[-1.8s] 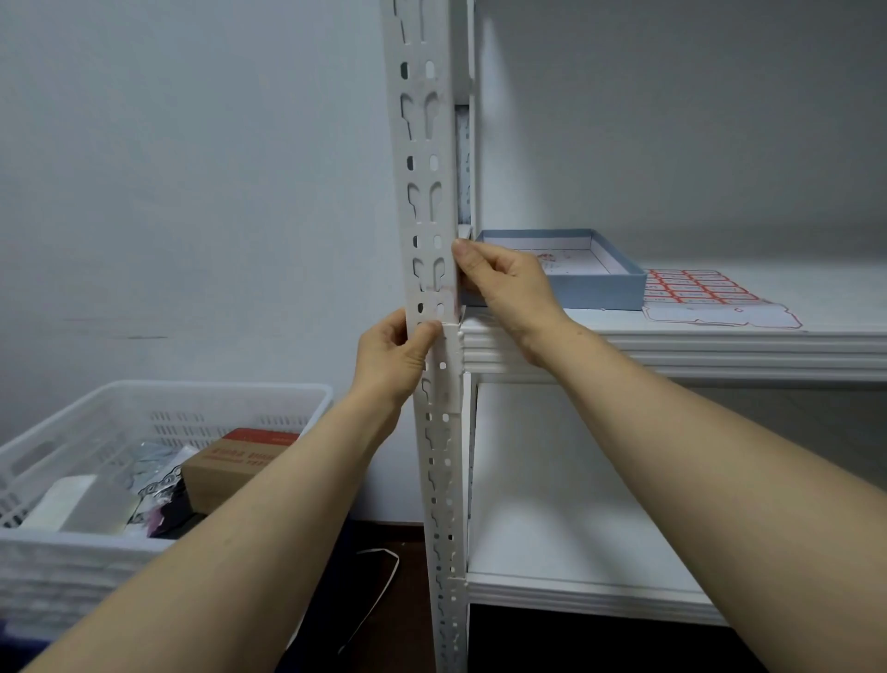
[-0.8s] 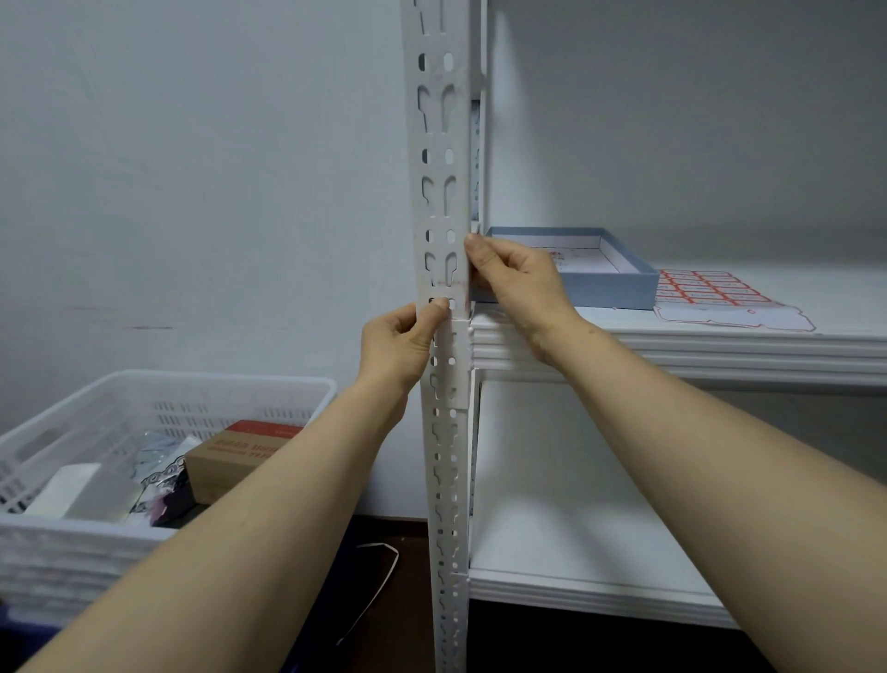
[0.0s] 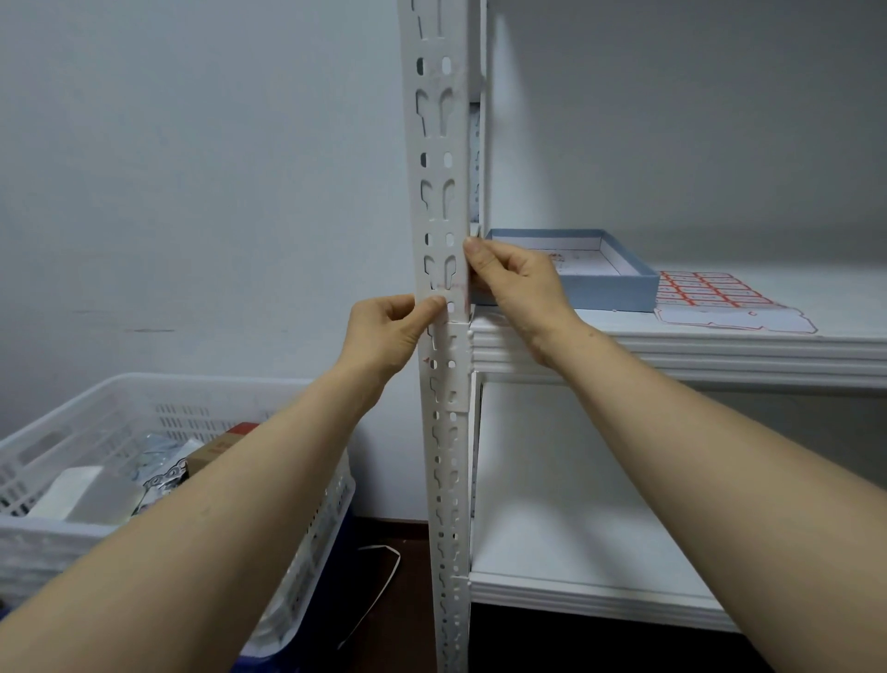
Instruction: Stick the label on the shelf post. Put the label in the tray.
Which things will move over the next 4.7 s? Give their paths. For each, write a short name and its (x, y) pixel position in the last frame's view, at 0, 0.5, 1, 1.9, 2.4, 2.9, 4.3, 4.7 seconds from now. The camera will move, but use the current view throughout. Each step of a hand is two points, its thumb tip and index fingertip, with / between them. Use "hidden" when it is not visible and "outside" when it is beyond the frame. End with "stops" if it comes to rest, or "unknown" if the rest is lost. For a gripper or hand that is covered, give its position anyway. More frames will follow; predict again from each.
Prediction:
left hand: (442, 293)/(447, 313) (451, 290)/(448, 313) (448, 291)/(445, 320) (510, 229)/(517, 224) (575, 202)/(617, 203) (594, 204)/(605, 215) (425, 281)/(388, 235) (449, 337)/(438, 263)
right hand: (466, 242)/(449, 247) (467, 242)/(450, 247) (467, 243)/(450, 248) (545, 200)/(525, 211) (640, 165)/(614, 187) (605, 202)/(591, 201) (465, 236)/(460, 229) (461, 249)/(446, 242)

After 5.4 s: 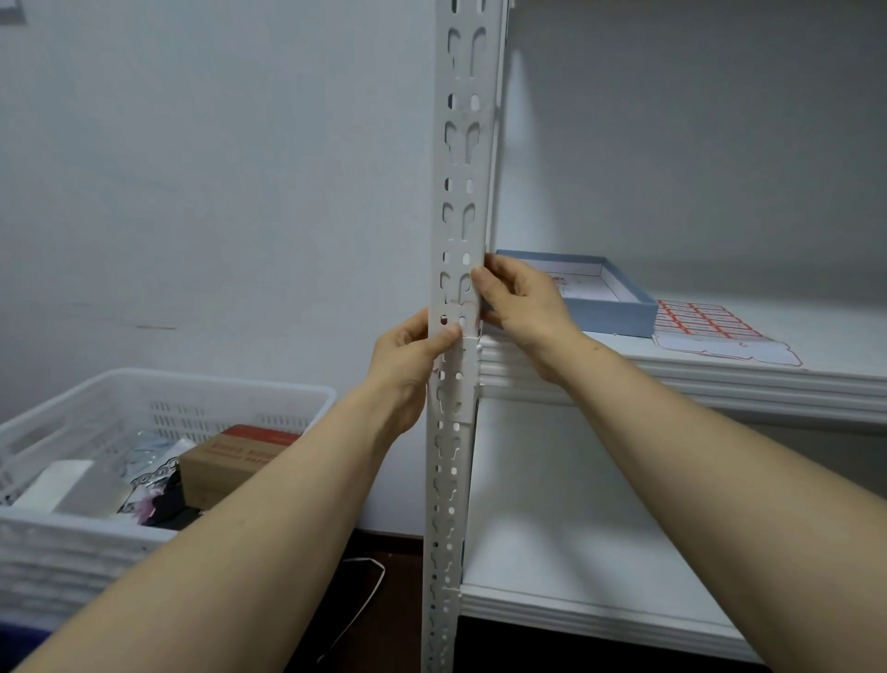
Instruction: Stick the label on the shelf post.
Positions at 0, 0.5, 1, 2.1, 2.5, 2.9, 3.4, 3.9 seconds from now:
left hand: (458, 331)/(467, 309) (459, 344)/(464, 309) (467, 341)/(466, 311) (468, 342)/(465, 308) (474, 328)/(465, 305) (475, 313)/(469, 303) (472, 300)/(468, 307) (425, 315)/(422, 296)
right hand: (474, 269)/(462, 260) (475, 270)/(465, 261) (474, 270)/(466, 261) (473, 270)/(465, 259) (473, 270)/(465, 257) (474, 271)/(466, 256) (512, 270)/(496, 267) (466, 308)/(470, 298)

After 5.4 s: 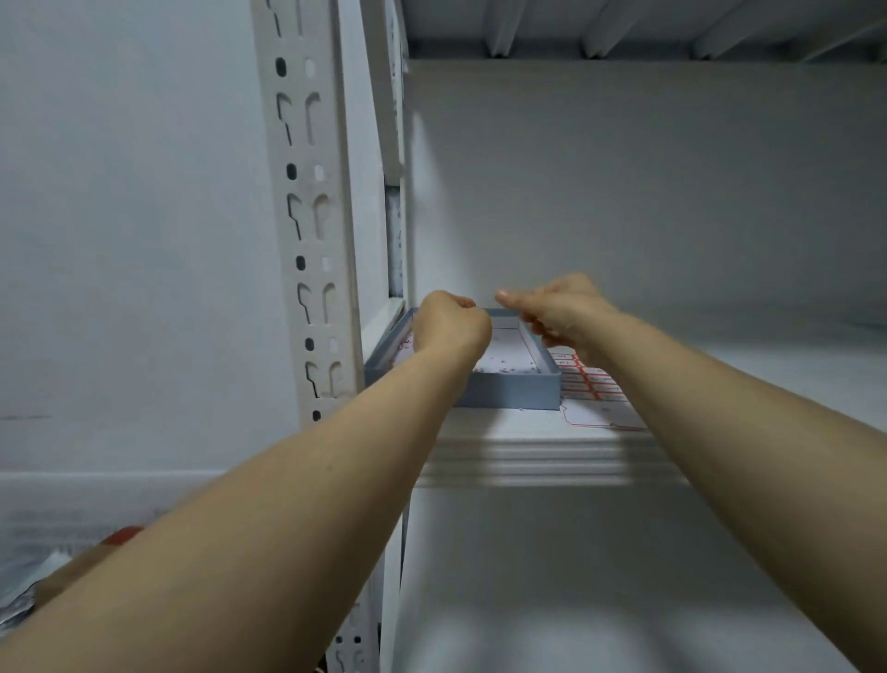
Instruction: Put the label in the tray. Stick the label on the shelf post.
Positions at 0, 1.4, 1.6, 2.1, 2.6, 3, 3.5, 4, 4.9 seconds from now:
left hand: (465, 318)/(471, 298) (451, 319)/(454, 319) (457, 322)/(473, 310) (353, 342)/(336, 269) (325, 416)/(325, 376) (341, 405)/(344, 381) (340, 396)/(347, 374) (333, 402)/(332, 375) (326, 420)/(328, 374)
right hand: (494, 295)/(518, 313) (505, 330)/(501, 321) (515, 336)/(498, 328) (456, 316)/(443, 290) (350, 349)/(335, 348) stops

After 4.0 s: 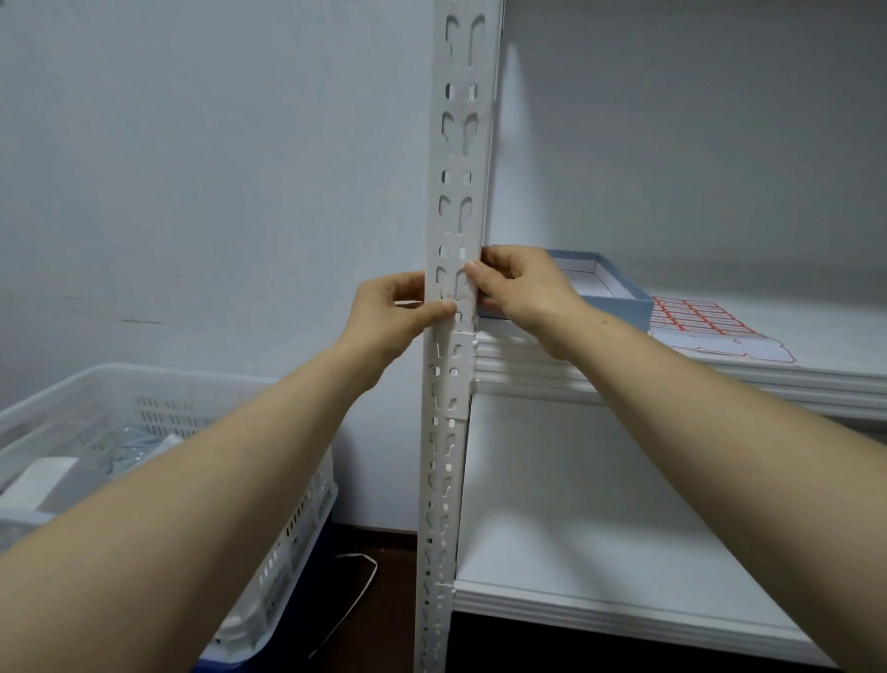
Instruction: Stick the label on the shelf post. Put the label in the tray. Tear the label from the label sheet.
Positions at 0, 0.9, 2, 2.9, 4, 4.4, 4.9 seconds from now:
sheet of red-bordered labels: (712, 329) (712, 329) (712, 329) (712, 329) (777, 349) (773, 361) (788, 403)
red-bordered label marked 1-101: hidden hidden hidden hidden (716, 347) (716, 347) (705, 372)
left hand: (454, 303)/(453, 282) (448, 317)/(453, 278) (468, 323)/(466, 358) (578, 263)/(573, 268) (687, 320)/(667, 313) (708, 373)/(666, 363) (695, 395)/(689, 388)
right hand: (469, 263)/(454, 264) (468, 264)/(454, 264) (511, 254)/(503, 250) (640, 250)/(629, 239) (787, 375)/(763, 348) (778, 388)/(746, 347) (718, 382)/(699, 361)

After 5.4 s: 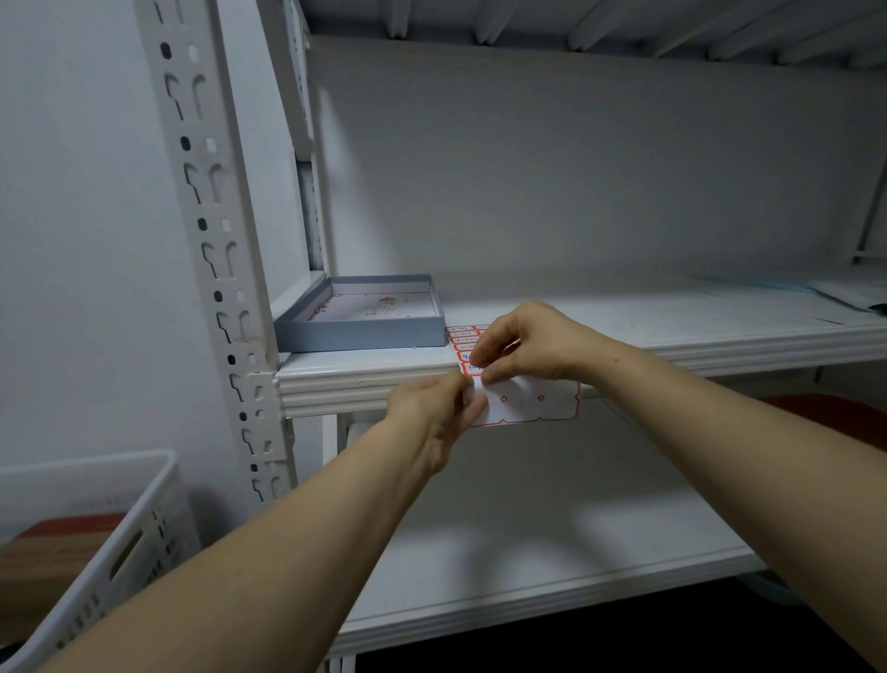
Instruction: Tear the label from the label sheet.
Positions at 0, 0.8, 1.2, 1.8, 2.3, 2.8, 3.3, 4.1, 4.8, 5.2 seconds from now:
sheet of red-bordered labels: (513, 389) (519, 385) (520, 384) (522, 383) (521, 381) (521, 374) (519, 367) (520, 347) stops
red-bordered label marked 1-101: (478, 369) (482, 367) (483, 366) (484, 364) (484, 365) (491, 350) (503, 336) (540, 290) (407, 280) (359, 298)
left hand: (477, 388)/(477, 385) (475, 376)/(475, 383) (478, 381)/(481, 373) (478, 370)/(481, 368) (458, 334)/(477, 363) (460, 324)/(479, 355) (483, 361)/(481, 360) (493, 296)/(486, 287) (397, 298)/(406, 294) (338, 318)/(362, 317)
right hand: (482, 378)/(469, 362) (483, 380)/(470, 358) (488, 379)/(473, 357) (486, 378)/(474, 356) (482, 372)/(475, 356) (486, 342)/(483, 348) (504, 329)/(508, 334) (544, 279)/(547, 283) (455, 261)/(443, 269) (369, 289)/(379, 309)

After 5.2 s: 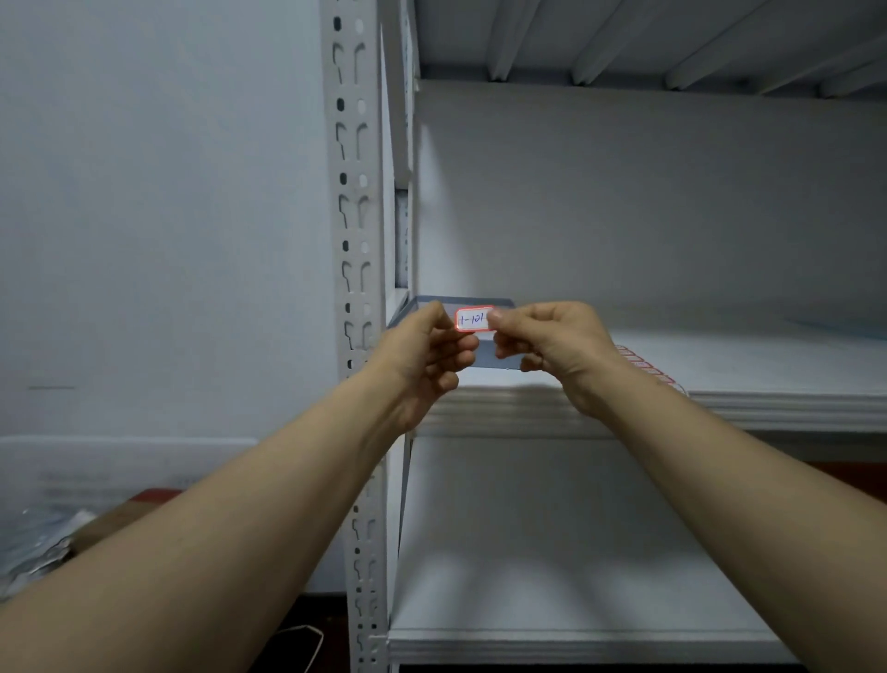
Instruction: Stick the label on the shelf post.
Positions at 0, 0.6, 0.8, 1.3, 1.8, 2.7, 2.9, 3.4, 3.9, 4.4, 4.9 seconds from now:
red-bordered label marked 1-101: (474, 319) (397, 339) (379, 354) (358, 362) (360, 359) stops
left hand: (454, 335)/(475, 337) (287, 363)/(311, 354) (301, 377)/(306, 371) (324, 368)/(325, 346) (350, 362)/(333, 347) (349, 346)/(342, 346) (348, 346)/(343, 345) (352, 346)/(337, 340) (344, 343)/(344, 336) (324, 378)/(350, 358) (312, 361)/(343, 358)
right hand: (485, 312)/(492, 330) (416, 335)/(416, 354) (399, 353)/(396, 367) (371, 366)/(373, 366) (369, 360)/(370, 361) (364, 358)/(365, 366) (367, 358)/(364, 373) (370, 347)/(389, 336) (370, 347)/(363, 335) (356, 361)/(365, 332) (337, 350)/(375, 329)

